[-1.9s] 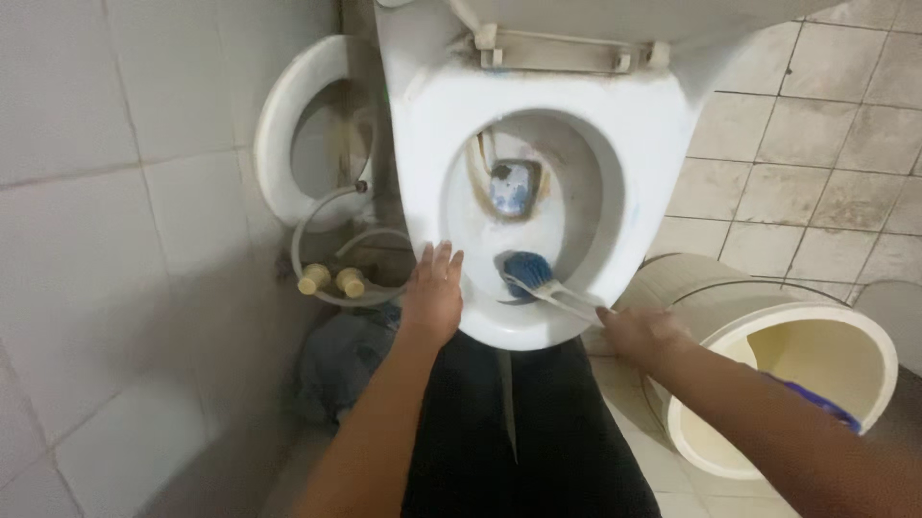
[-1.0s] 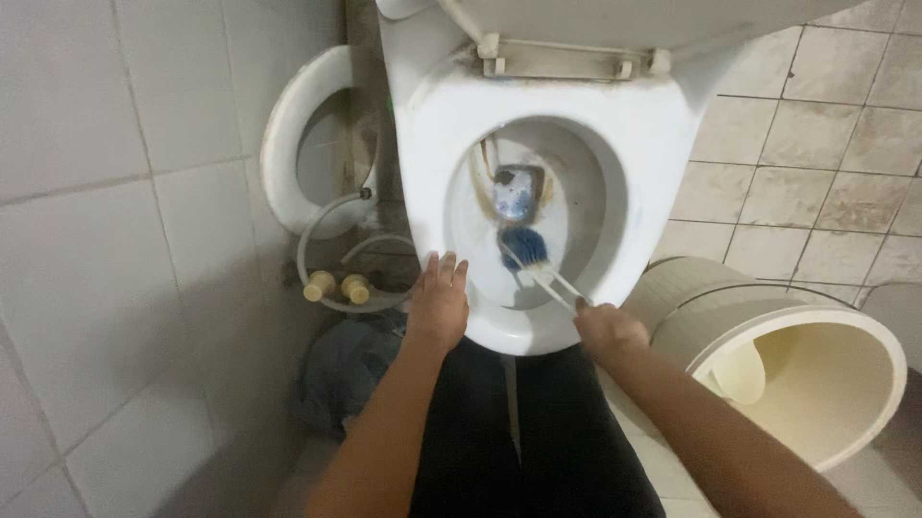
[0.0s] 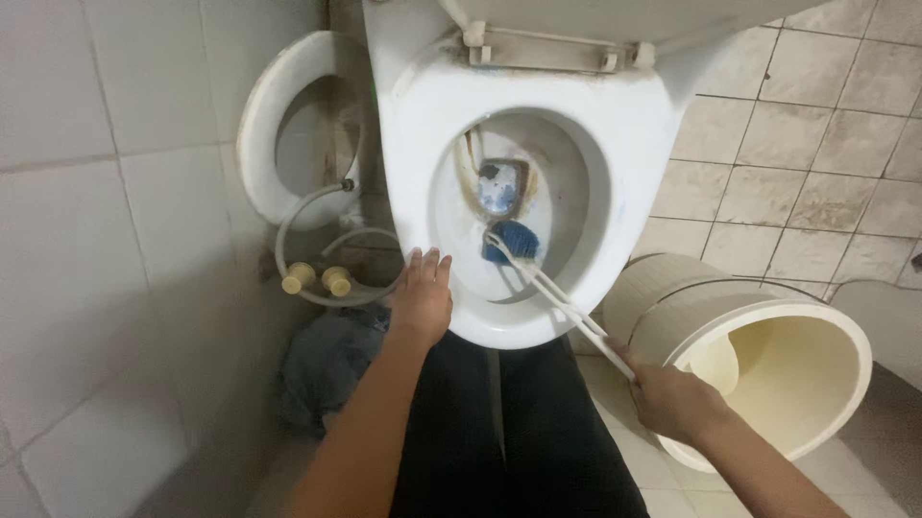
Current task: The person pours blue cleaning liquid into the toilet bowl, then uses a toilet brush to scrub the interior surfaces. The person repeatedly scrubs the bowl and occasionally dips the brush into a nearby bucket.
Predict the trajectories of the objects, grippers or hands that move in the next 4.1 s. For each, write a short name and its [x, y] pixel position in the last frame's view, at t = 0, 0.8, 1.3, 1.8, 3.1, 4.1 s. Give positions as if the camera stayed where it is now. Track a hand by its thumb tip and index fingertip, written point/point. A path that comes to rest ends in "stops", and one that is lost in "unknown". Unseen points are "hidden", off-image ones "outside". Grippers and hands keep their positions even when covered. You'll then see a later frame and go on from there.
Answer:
white toilet brush with blue bristles and grip: [585, 324] [529, 285] [538, 331] [523, 322] [507, 287] [506, 343]
right hand: [643, 386]/[622, 339] [560, 337]/[551, 302] [603, 405]/[571, 350] [582, 397]/[557, 342] [530, 349]/[525, 304] [545, 425]/[540, 373]

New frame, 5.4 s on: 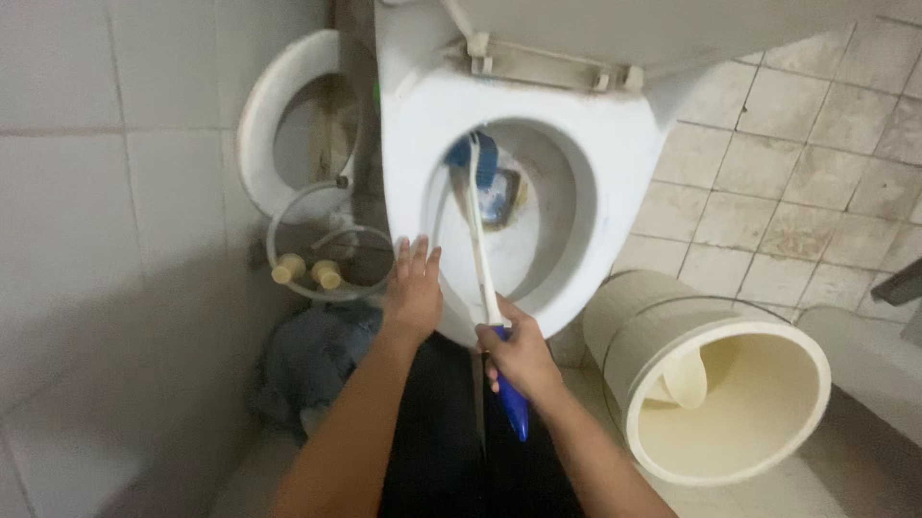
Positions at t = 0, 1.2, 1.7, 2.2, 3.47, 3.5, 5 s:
white toilet brush with blue bristles and grip: [486, 282] [516, 284] [563, 273] [618, 263] [612, 267] [616, 267] [620, 258]
right hand: [475, 330]/[477, 296] [521, 348]/[543, 306] [617, 335]/[595, 282] [684, 340]/[677, 289] [670, 342]/[658, 287] [672, 346]/[663, 291] [671, 329]/[670, 278]

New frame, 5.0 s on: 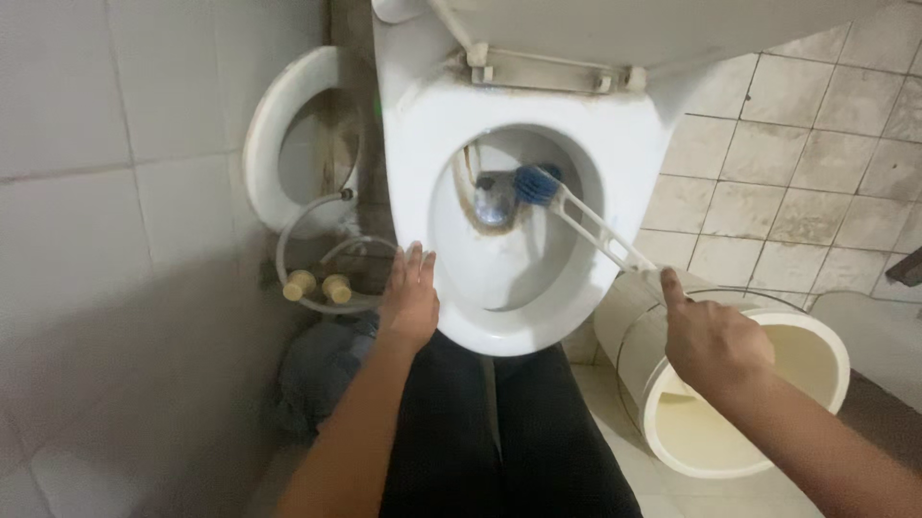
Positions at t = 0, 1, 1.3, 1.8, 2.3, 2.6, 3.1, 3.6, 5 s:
white toilet brush with blue bristles and grip: [619, 250] [605, 251] [644, 270] [608, 300] [551, 333] [528, 313] [517, 316] [515, 318] [559, 296]
left hand: [429, 291]/[426, 249] [431, 288]/[434, 253] [433, 288]/[433, 252] [432, 292]/[429, 255] [437, 293]/[432, 255] [438, 293]/[435, 255] [440, 294]/[435, 255] [439, 295]/[437, 258] [465, 298]/[457, 280]
right hand: [674, 319]/[670, 268] [667, 317]/[658, 266] [716, 337]/[710, 293] [684, 351]/[644, 314] [596, 396]/[587, 357] [563, 380]/[554, 335] [549, 380]/[546, 342] [537, 380]/[540, 345] [589, 363]/[587, 322]

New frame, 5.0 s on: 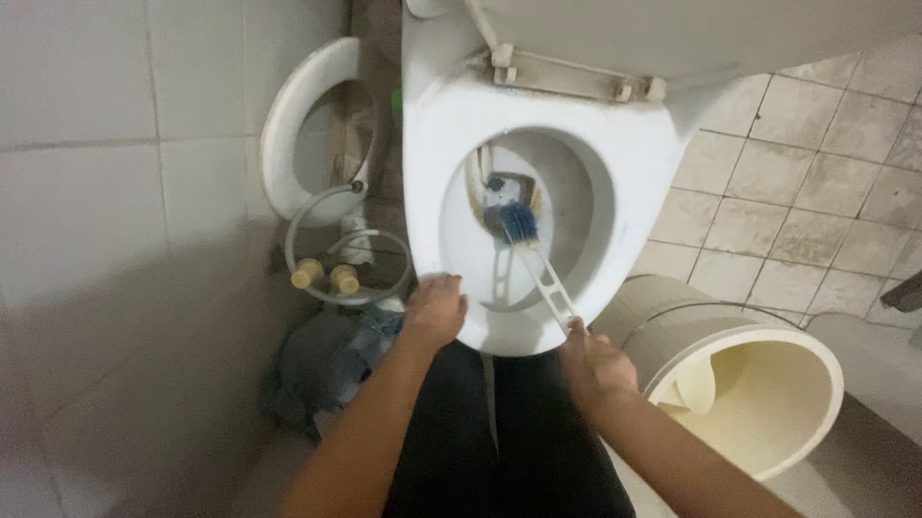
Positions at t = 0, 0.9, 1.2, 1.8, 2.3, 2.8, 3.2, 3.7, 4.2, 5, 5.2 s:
white toilet brush with blue bristles and grip: [558, 299] [434, 294] [426, 297] [492, 296] [438, 328] [519, 304] [554, 291] [523, 337] [546, 322] [531, 301] [505, 342]
left hand: [464, 297]/[456, 280] [414, 338]/[410, 302] [395, 324]/[412, 293] [470, 326]/[462, 326] [395, 360]/[418, 329] [500, 356]/[495, 322] [557, 334]/[538, 311] [524, 387]/[510, 360] [527, 383]/[523, 343] [508, 351]/[509, 316] [484, 391]/[484, 357]
right hand: [584, 367]/[584, 326] [553, 387]/[551, 363] [574, 373]/[573, 354] [591, 380]/[592, 360] [595, 358]/[596, 325] [597, 363]/[602, 330] [611, 364]/[612, 334] [617, 367]/[615, 340] stops

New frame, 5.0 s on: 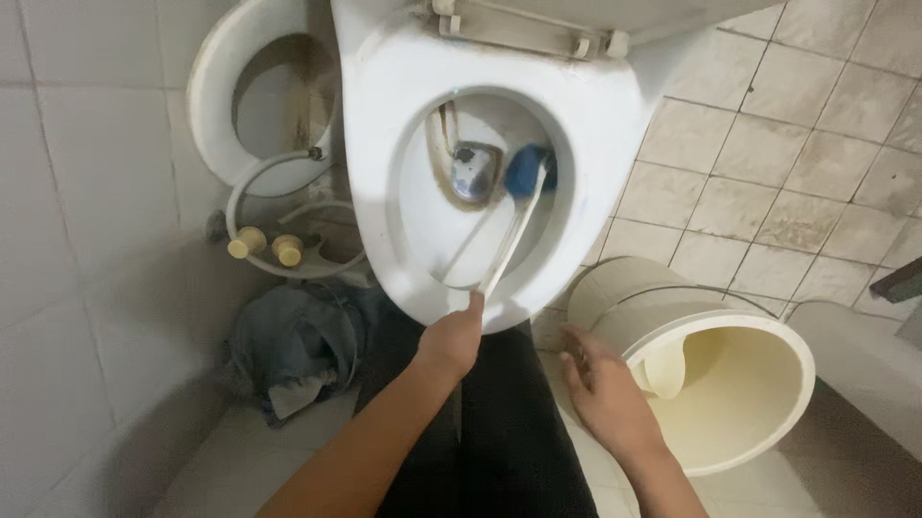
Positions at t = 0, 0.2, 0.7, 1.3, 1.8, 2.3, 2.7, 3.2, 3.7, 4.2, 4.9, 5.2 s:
white toilet brush with blue bristles and grip: [493, 278] [464, 319] [503, 275] [509, 277] [456, 342] [492, 274] [483, 336] [530, 278] [527, 280] [469, 248] [549, 253] [547, 264]
left hand: [465, 329]/[470, 292] [439, 369]/[442, 334] [486, 329]/[486, 294] [519, 309]/[496, 279] [422, 391]/[431, 352] [477, 311]/[473, 296] [475, 378]/[471, 351] [542, 298]/[538, 289] [538, 247]/[546, 272] [455, 226]/[481, 241] [554, 220]/[564, 240] [555, 234]/[566, 256]
right hand: [563, 354]/[566, 324] [569, 356]/[570, 325] [565, 354]/[568, 325] [570, 353]/[571, 322] [568, 340]/[573, 308] [566, 348]/[571, 316] [546, 337]/[544, 329] [508, 374]/[517, 397] [491, 371]/[496, 388] [491, 367]/[506, 371] [533, 360]/[545, 380] [527, 372]/[541, 387]

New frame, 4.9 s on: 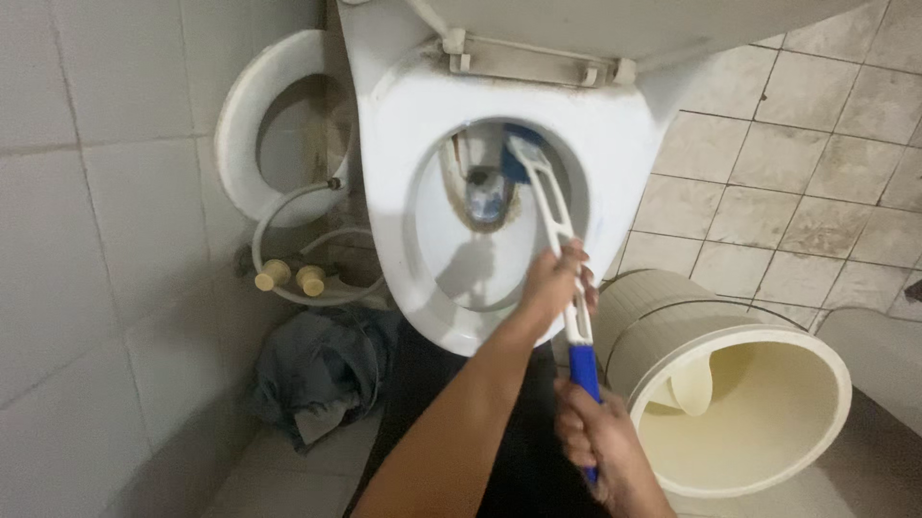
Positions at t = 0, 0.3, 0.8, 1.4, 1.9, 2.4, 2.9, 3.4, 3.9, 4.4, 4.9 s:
white toilet brush with blue bristles and grip: [571, 276] [569, 288] [487, 307] [570, 351] [518, 319] [572, 323] [532, 312] [541, 342] [515, 299] [502, 347] [462, 294]
left hand: [573, 243]/[584, 262] [575, 257]/[587, 278] [475, 272]/[493, 284] [561, 332]/[589, 341] [533, 323]/[534, 322] [564, 329]/[551, 322] [484, 308]/[487, 307] [449, 295]/[446, 286] [416, 272]/[408, 256] [419, 300]/[417, 271] [380, 288]/[383, 257]
right hand: [560, 385]/[573, 405] [554, 397]/[569, 413] [555, 407]/[554, 365] [676, 397]/[669, 384] [571, 374]/[550, 342] [637, 348]/[596, 323] [559, 348]/[560, 333] [575, 386]/[560, 352] [542, 338]/[533, 306] [533, 394]/[516, 351] [464, 331]/[471, 292]

